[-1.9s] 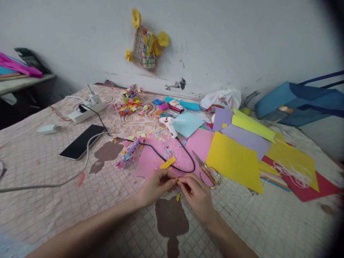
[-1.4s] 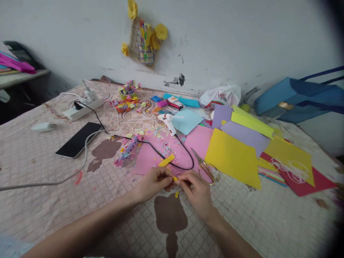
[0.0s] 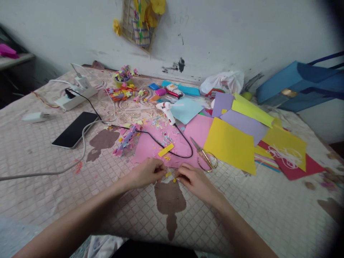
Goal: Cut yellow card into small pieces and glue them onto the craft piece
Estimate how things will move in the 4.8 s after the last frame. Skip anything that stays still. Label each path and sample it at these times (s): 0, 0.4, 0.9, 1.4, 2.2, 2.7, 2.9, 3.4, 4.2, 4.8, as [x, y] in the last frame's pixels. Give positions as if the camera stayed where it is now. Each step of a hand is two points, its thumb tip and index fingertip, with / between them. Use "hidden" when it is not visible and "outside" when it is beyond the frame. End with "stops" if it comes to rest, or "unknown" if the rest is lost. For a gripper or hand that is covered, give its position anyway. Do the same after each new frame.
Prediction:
left hand: [165, 172]/[164, 178] [169, 173]/[166, 175] [165, 172]/[167, 174] [157, 169]/[155, 173] [109, 142]/[107, 151] [112, 134]/[111, 138] [115, 131]/[115, 133] [120, 133]/[122, 134] [165, 173]/[168, 174] [154, 161]/[157, 163]
right hand: [180, 178]/[176, 180] [179, 175]/[176, 177] [176, 174]/[173, 175] [179, 169]/[179, 173] [181, 169]/[182, 174] [185, 152]/[187, 159] [184, 140]/[186, 146] [184, 146]/[185, 152] [177, 161]/[179, 167] [177, 173]/[169, 173]

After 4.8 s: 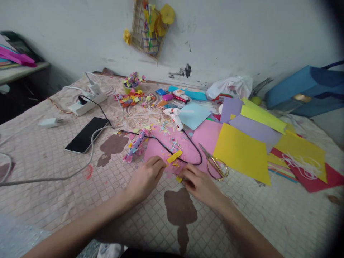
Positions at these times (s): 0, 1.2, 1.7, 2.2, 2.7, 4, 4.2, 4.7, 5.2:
white hot glue gun: [174, 115] [174, 115] [173, 115] [177, 111] [187, 112] [173, 118] [171, 118] [161, 123] [161, 124]
small yellow card piece: [179, 179] [168, 156] [139, 139] [129, 133] [128, 136] [135, 129] [136, 124] stops
left hand: [164, 168]/[167, 170] [167, 158]/[167, 161] [137, 141]/[137, 145] [127, 134]/[127, 137] [126, 137]/[126, 140] [132, 130]/[132, 134] [133, 125]/[135, 129] [137, 123]/[137, 127] [138, 124]/[138, 127]
right hand: [187, 182]/[179, 181] [172, 158]/[172, 161] [178, 126]/[181, 121] [177, 120]/[179, 122] [183, 122]/[185, 121] [174, 125]/[174, 124] [171, 126]/[171, 128] [163, 131]/[168, 134] [163, 131]/[167, 134]

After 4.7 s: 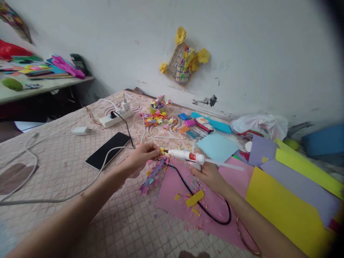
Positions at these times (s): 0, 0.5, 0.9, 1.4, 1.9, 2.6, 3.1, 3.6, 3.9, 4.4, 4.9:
white hot glue gun: [188, 157] [188, 158] [192, 156] [198, 152] [197, 154] [197, 154] [197, 154] [197, 154] [198, 155] [198, 154] [201, 151]
small yellow card piece: [177, 196] [177, 196] [177, 196] [177, 196] [177, 196] [177, 196] [177, 196] [177, 196] [177, 196] [168, 175] [159, 156]
left hand: [162, 151]/[161, 154] [163, 153]/[162, 155] [159, 152]/[159, 155] [161, 156]/[161, 158] [162, 157]/[162, 160] [166, 158]/[165, 162] [163, 155]/[164, 158] [168, 162]/[166, 163] [180, 197]/[179, 197] [177, 193]/[175, 198] [157, 155]/[156, 158]
right hand: [189, 166]/[193, 171] [189, 166]/[192, 170] [193, 164]/[191, 166] [197, 159]/[195, 155] [195, 161]/[194, 152] [195, 161]/[194, 152] [195, 161]/[194, 152] [195, 162]/[195, 154] [195, 163]/[195, 153] [196, 162]/[195, 156] [198, 161]/[198, 158]

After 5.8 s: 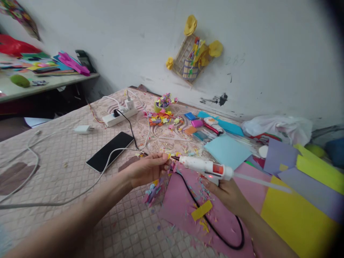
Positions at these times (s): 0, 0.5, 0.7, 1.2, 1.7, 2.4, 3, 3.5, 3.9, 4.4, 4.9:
white hot glue gun: [207, 168] [205, 168] [206, 168] [206, 168] [209, 159] [208, 158] [208, 158] [208, 158] [206, 160] stops
small yellow card piece: [169, 156] [168, 156] [168, 156] [168, 156] [169, 158] [171, 161] stops
right hand: [203, 179]/[199, 182] [202, 179]/[200, 186] [203, 179]/[200, 185] [203, 179]/[200, 184] [205, 168]/[202, 163] [205, 168]/[204, 165] [205, 168]/[204, 166] [205, 168]/[204, 169] [203, 168]/[204, 164] [206, 173]/[209, 163] [190, 187]/[179, 174]

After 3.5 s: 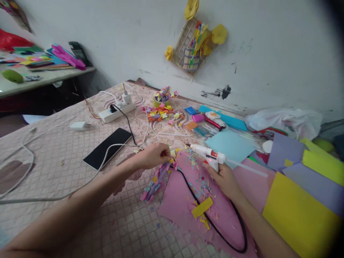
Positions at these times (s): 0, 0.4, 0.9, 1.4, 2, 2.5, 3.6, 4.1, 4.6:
right hand: [206, 165]/[205, 166] [204, 165]/[205, 160] [207, 170]/[211, 159] [190, 185]/[179, 172] [182, 174]/[170, 164] [179, 172]/[169, 163] [181, 173]/[172, 164] [181, 174]/[171, 164] [179, 174]/[168, 164]

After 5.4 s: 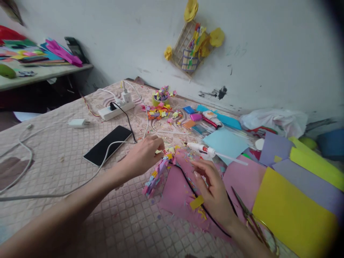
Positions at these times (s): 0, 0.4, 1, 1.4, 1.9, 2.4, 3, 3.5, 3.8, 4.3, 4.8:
purple decorated paper craft piece: [157, 174] [157, 174] [157, 176] [156, 176] [160, 167] [161, 168] [157, 172] stops
left hand: [162, 153]/[162, 153] [148, 157]/[146, 159] [165, 177]/[171, 171] [162, 163]/[159, 165] [161, 173]/[160, 164] [158, 171]/[162, 162] [152, 163]/[150, 152] [208, 252]/[196, 254] outside outside/[194, 257] outside
right hand: [197, 175]/[191, 164] [212, 195]/[210, 201] [213, 224]/[208, 226] [196, 203]/[192, 203] [176, 167]/[169, 162] [174, 164]/[173, 165] [227, 210]/[221, 219] [237, 237]/[234, 225] [229, 245]/[223, 235] [249, 233]/[245, 248] [260, 221]/[260, 213]

